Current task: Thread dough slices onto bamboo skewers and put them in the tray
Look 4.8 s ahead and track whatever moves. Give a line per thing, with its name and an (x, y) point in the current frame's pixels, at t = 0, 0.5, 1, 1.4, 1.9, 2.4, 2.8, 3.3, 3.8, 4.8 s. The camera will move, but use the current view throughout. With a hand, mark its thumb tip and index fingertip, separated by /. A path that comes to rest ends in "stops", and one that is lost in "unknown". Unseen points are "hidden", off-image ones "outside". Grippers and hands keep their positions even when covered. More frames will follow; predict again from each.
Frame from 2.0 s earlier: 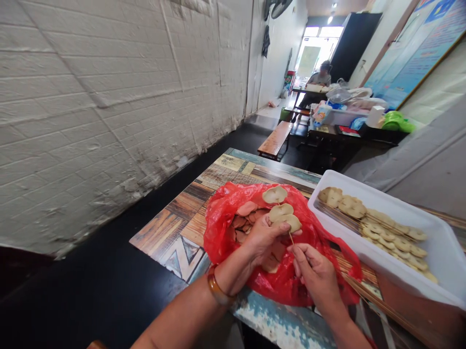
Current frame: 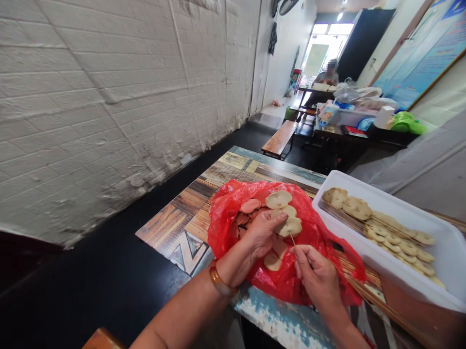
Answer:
bamboo skewer with dough slices: (287, 215) (288, 217) (293, 221) (288, 222) (282, 227) (286, 223) (287, 225) (287, 223) (289, 223) (293, 221)
left hand: (290, 215)/(291, 216) (292, 217)/(295, 218) (297, 222)/(299, 226) (277, 202)/(285, 204) (276, 202)/(280, 203) unknown
right hand: (296, 251)/(292, 263) (297, 251)/(294, 264) (299, 250)/(298, 267) (298, 253)/(293, 261) (293, 256)/(292, 270) (297, 254)/(291, 260) (296, 253)/(292, 263) (297, 252)/(291, 258) (297, 251)/(292, 261) (306, 249)/(300, 252)

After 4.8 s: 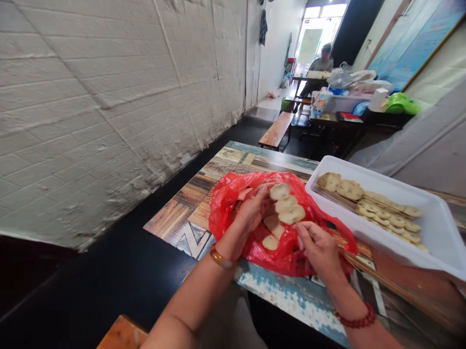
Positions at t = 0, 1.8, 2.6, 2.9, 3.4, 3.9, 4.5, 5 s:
bamboo skewer with dough slices: (286, 205) (314, 204) (261, 318) (268, 289) (265, 254) (262, 257) (282, 256) (276, 260)
round dough slice: hidden hidden (239, 256) (244, 243) (240, 222) (238, 222) (256, 221) (255, 221)
left hand: (270, 188)/(276, 187) (270, 231)/(269, 233) (234, 254)/(234, 250) (241, 249)/(241, 238) (237, 226)/(239, 220) (235, 224)/(236, 221) (252, 224)/(249, 220) (251, 227)/(249, 222)
right hand: (298, 228)/(294, 232) (321, 226)/(314, 227) outside (270, 342)/(267, 330) (274, 291)/(272, 285) (272, 292)/(272, 293) (293, 295)/(290, 293) (289, 296)/(286, 294)

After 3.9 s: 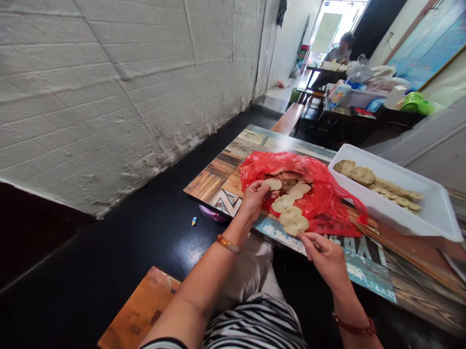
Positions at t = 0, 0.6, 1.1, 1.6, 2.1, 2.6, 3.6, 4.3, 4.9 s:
bamboo skewer with dough slices: (291, 214) (308, 214) (302, 217) (300, 217) stops
round dough slice: (273, 184) (288, 185) (288, 184) (284, 184) (285, 185) (288, 184) (285, 187) stops
left hand: (272, 185)/(269, 185) (287, 185)/(281, 185) (287, 187)/(280, 186) (284, 186)/(279, 185) (284, 186)/(279, 185) (287, 187)/(283, 186) (284, 187)/(283, 187) (282, 188)/(282, 189) (285, 189)/(284, 190)
right hand: (302, 237)/(298, 240) (319, 239)/(313, 241) (315, 240)/(310, 242) (313, 240)/(308, 243) (313, 239)/(308, 242) (313, 238)/(307, 241) (312, 240)/(307, 242) stops

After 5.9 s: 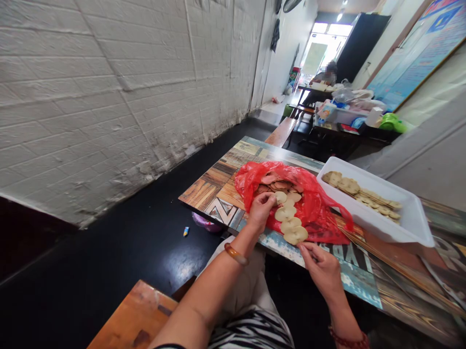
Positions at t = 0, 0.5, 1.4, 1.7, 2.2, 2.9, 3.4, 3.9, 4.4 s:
bamboo skewer with dough slices: (290, 222) (289, 222) (288, 221) (289, 219) (287, 221) (295, 216) (290, 218) (289, 218) (292, 211)
left hand: (278, 198)/(277, 197) (278, 199)/(278, 199) (280, 198)/(276, 204) (275, 193)/(280, 196) (282, 200)/(280, 201) (275, 193)/(281, 201) (286, 206)/(288, 199) (284, 204)/(285, 198) (276, 195)/(285, 200)

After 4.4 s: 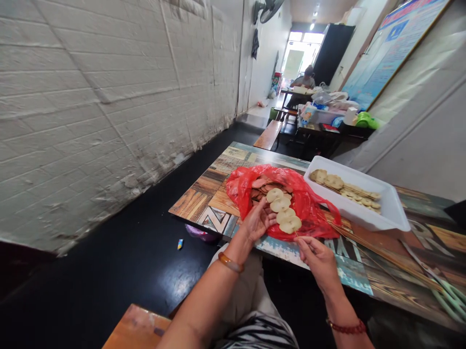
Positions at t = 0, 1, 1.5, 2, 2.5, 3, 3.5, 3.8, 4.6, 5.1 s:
bamboo skewer with dough slices: (284, 212) (278, 205) (343, 178) (329, 180) (329, 180) (325, 178) stops
round dough slice: (275, 196) (277, 190) (333, 166) (321, 171) (322, 171) hidden hidden hidden hidden hidden
left hand: (267, 199)/(277, 203) (274, 198)/(283, 200) (286, 204)/(291, 207) (285, 203)/(290, 207) (286, 203)/(290, 206) (285, 203)/(289, 207) (285, 205)/(289, 208) (284, 208)/(288, 210) (283, 208)/(287, 209) (287, 214)/(288, 210)
right hand: (299, 241)/(295, 244) (304, 233)/(296, 233) (376, 195)/(367, 197) (350, 185)/(351, 180) (346, 187)/(347, 183) (333, 182)/(332, 178) unknown

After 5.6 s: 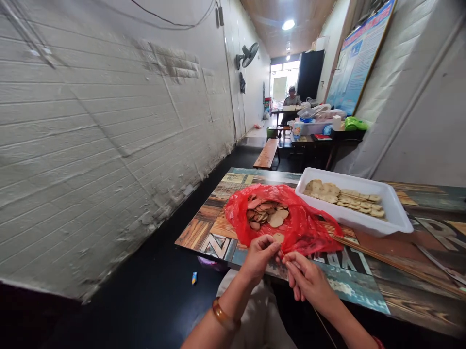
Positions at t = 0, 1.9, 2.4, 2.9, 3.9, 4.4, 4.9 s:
thin bamboo skewer: (306, 294) (324, 234) stops
pile of loose dough slices: (267, 214) (275, 212) hidden hidden (278, 218) (273, 216) (278, 219)
left hand: (280, 242)/(279, 249) (276, 199)/(276, 193) unknown
right hand: (286, 262)/(283, 267) (310, 216)/(305, 219) stops

